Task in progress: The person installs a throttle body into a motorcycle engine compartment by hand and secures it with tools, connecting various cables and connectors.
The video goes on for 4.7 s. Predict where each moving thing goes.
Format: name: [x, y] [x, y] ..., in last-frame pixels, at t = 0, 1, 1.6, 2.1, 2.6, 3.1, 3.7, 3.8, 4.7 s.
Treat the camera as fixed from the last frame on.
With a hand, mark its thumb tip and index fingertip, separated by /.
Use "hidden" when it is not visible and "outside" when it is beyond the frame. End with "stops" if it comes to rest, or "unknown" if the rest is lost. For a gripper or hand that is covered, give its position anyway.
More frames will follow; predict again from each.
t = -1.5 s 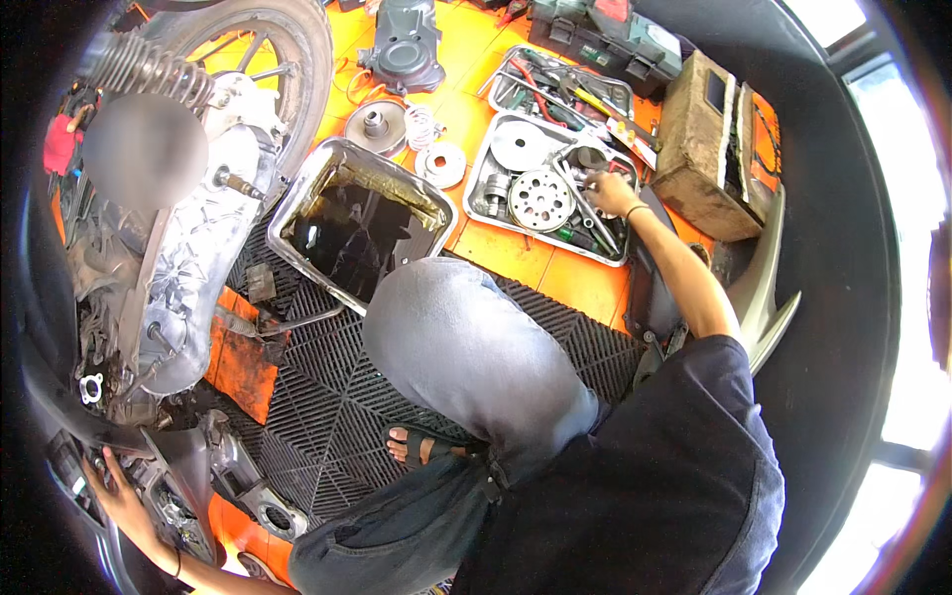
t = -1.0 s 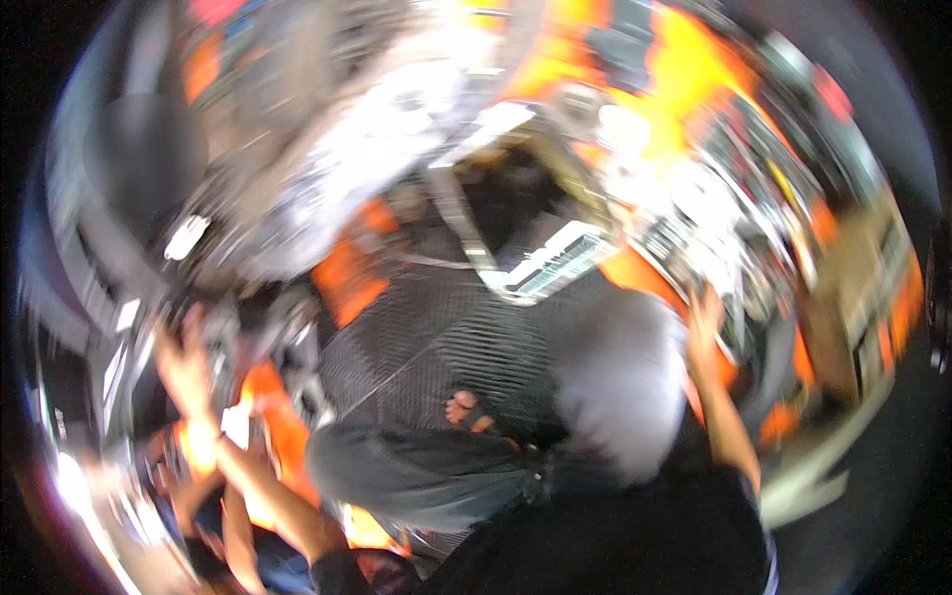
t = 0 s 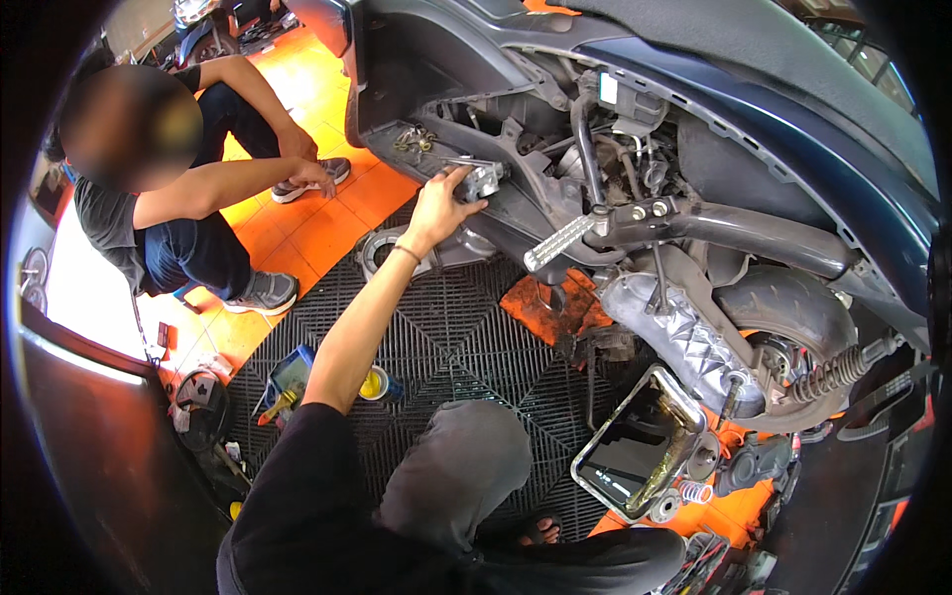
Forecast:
silver metal throttle body: [478, 180] [747, 527] [774, 550] [760, 505] [771, 521] [770, 526] [771, 532] [771, 532] [778, 544]
left hand: [481, 204]/[467, 169] [627, 492]/[693, 476] [638, 510]/[767, 430] [680, 511]/[712, 426] [669, 522]/[729, 438] [669, 527]/[737, 449] [667, 535]/[739, 457] [667, 537]/[740, 459] [681, 487]/[765, 462]
right hand: [655, 530]/[672, 525] [623, 537]/[748, 430] [642, 555]/[769, 470] [742, 502]/[712, 458] [726, 520]/[725, 480] [731, 522]/[735, 479] [734, 527]/[737, 473] [736, 527]/[736, 474] [689, 539]/[769, 489]

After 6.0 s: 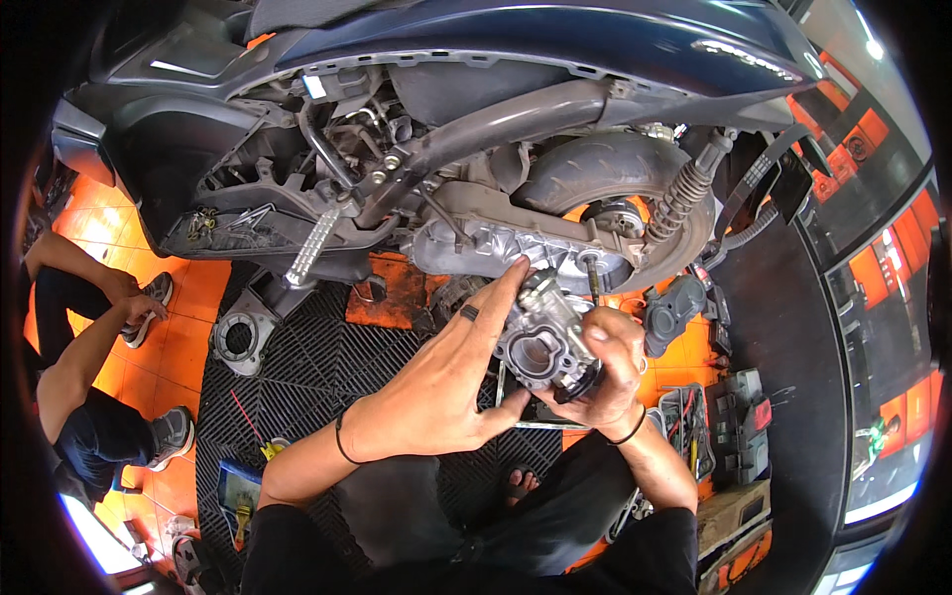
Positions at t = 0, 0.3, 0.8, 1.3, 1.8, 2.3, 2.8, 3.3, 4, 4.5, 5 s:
silver metal throttle body: [546, 342] [489, 342] [521, 300] [497, 203] [462, 171] [432, 144] [423, 145] [430, 148] [419, 141] stops
left hand: [526, 400]/[518, 263] [512, 390]/[481, 262] [551, 302]/[474, 200] [321, 163]/[326, 172] [388, 136]/[394, 97] [382, 144]/[400, 121] [397, 140]/[395, 124] [393, 147]/[392, 132] [387, 142]/[399, 110] stops
right hand: [533, 376]/[583, 332] [513, 388]/[492, 334] [492, 370]/[519, 238] [482, 212]/[490, 178] [454, 180]/[455, 160] [415, 151]/[437, 142] [416, 156]/[440, 139] [422, 160]/[442, 144] [416, 160]/[436, 139] [412, 163]/[429, 126] [408, 161]/[437, 136]

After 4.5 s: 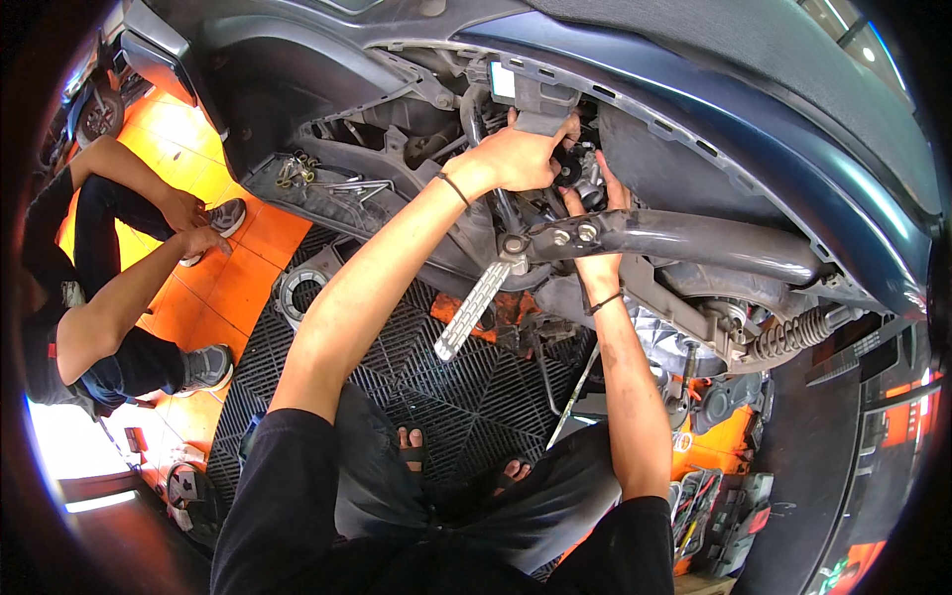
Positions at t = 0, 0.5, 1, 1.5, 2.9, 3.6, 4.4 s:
left hand: [549, 166]/[570, 135] [555, 159]/[576, 139] [556, 175]/[560, 158] [553, 166]/[576, 132] [551, 173]/[568, 143] [548, 156]/[573, 131] [553, 161]/[572, 132]
right hand: [570, 196]/[601, 163] [568, 193]/[604, 176] [577, 203]/[606, 177] [573, 198]/[604, 172] [563, 196]/[614, 170] [564, 189]/[612, 171] [572, 185]/[608, 186]

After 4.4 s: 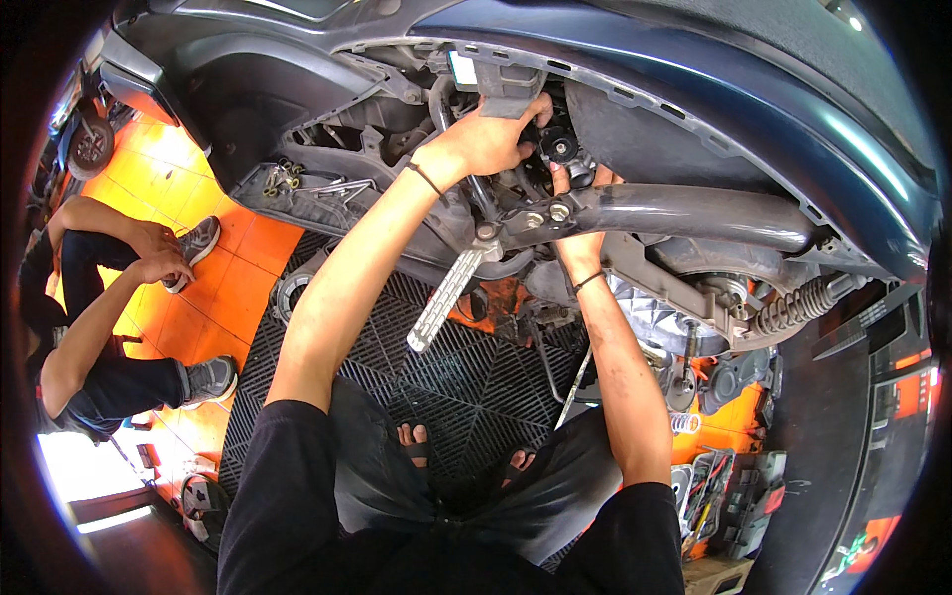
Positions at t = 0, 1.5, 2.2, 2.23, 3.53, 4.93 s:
left hand: [530, 145]/[546, 114] [530, 154]/[526, 139] [532, 157]/[529, 152] [535, 158]/[531, 153] [538, 158]/[531, 149] [546, 159]/[538, 137]

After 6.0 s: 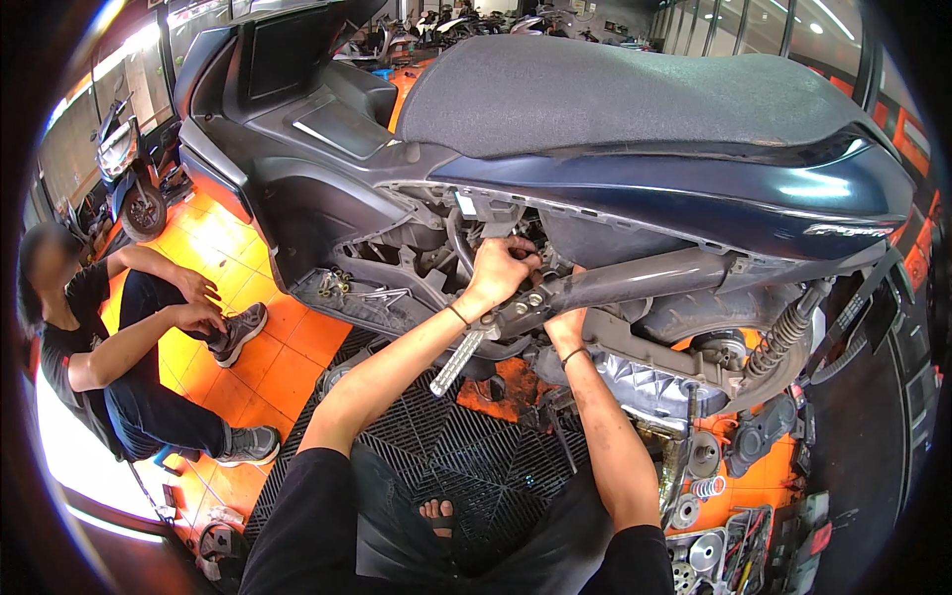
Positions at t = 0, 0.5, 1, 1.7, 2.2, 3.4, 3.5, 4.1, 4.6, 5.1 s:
left hand: [539, 258]/[529, 250] [521, 265]/[524, 254] [520, 267]/[523, 255] [519, 262]/[523, 251] [517, 257]/[521, 248] [506, 260]/[515, 234] [512, 258]/[518, 224] [534, 252]/[530, 234] [527, 256]/[529, 236] [525, 265]/[525, 239]
right hand: [537, 281]/[561, 265] [532, 276]/[558, 271] [531, 272]/[556, 272] [545, 287]/[559, 267] [537, 272]/[548, 268] [545, 293]/[553, 251] [548, 295]/[564, 250] [548, 291]/[555, 246] stops

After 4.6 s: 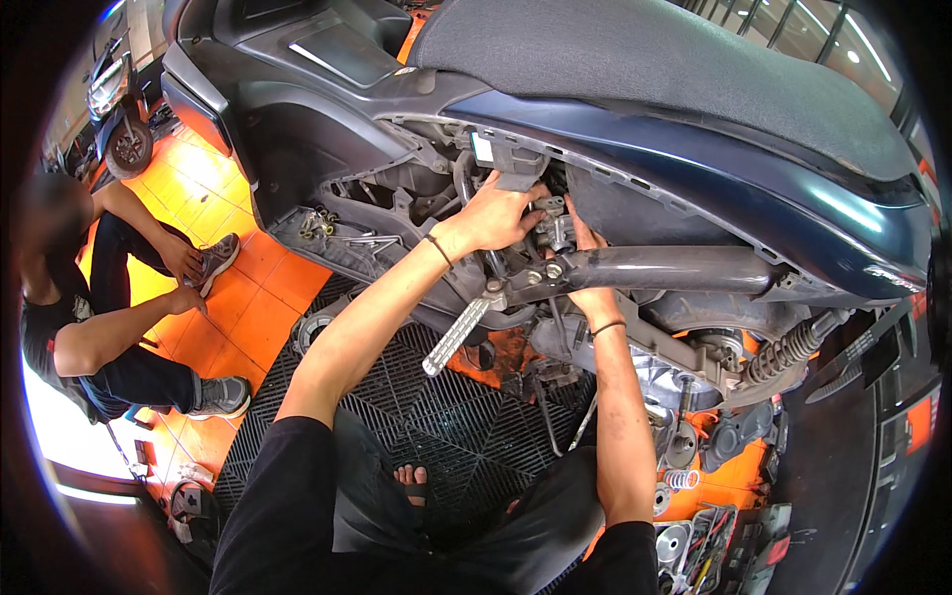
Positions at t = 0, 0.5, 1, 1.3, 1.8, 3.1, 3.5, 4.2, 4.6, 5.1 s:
long steel bolt: hidden hidden hidden hidden hidden [380, 240] [404, 218] [526, 220] hidden hidden
left hand: [541, 216]/[545, 194] [537, 225]/[541, 197] [540, 227]/[547, 195] [541, 227]/[549, 194] [537, 230]/[547, 200] [375, 243]/[370, 239] [405, 222]/[403, 211] [522, 231]/[529, 214] [533, 221]/[538, 204] [545, 205]/[543, 196]

